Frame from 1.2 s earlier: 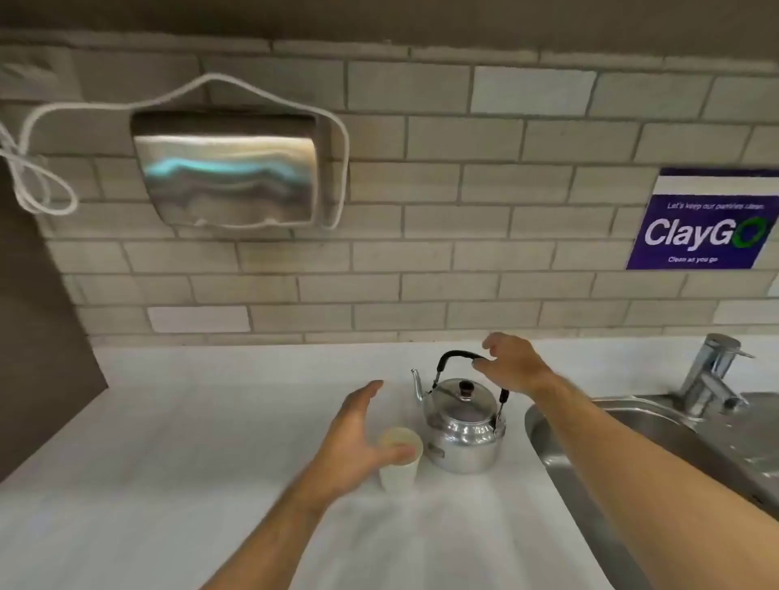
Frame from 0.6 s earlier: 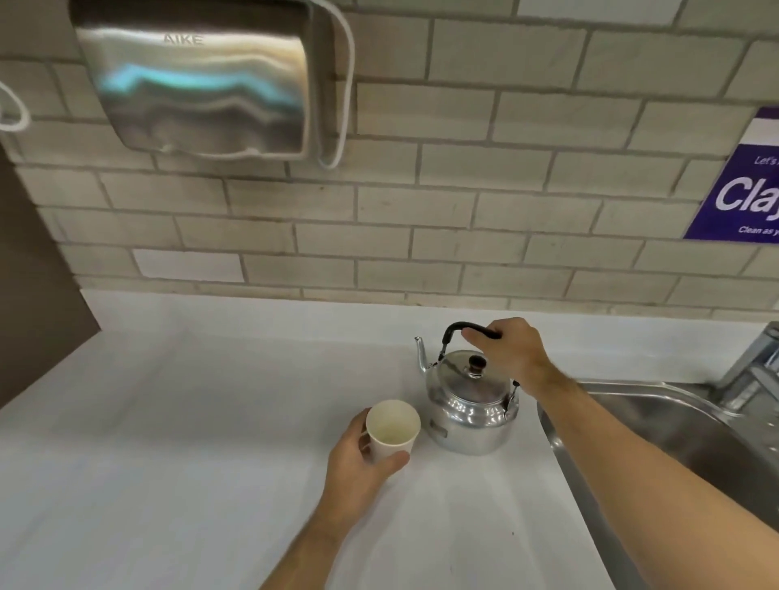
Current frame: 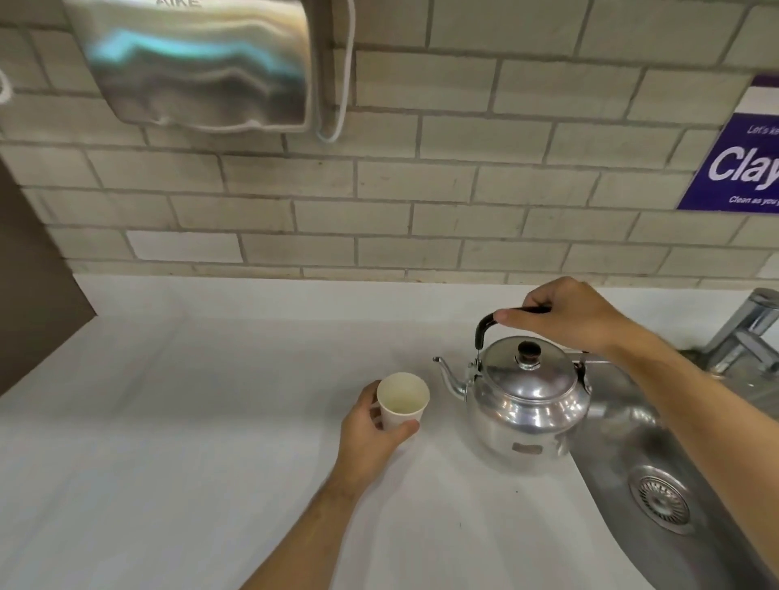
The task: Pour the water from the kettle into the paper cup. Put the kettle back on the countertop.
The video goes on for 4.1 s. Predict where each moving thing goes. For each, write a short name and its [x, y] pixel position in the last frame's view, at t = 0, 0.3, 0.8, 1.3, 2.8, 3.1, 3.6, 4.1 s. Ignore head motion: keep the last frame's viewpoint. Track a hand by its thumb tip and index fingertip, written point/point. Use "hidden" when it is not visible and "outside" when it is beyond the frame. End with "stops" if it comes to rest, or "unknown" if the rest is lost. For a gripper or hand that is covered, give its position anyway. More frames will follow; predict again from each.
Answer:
silver kettle with black handle: [527, 399] [521, 420] [532, 417] [537, 411] [544, 405] [537, 409] [512, 407] [480, 367]
right hand: [496, 313]/[541, 330] [477, 338]/[526, 344] [468, 342]/[517, 341] [469, 340]/[521, 334] [470, 334]/[522, 329] [469, 335]/[522, 334] [491, 320]/[536, 337] [474, 298]/[508, 323]

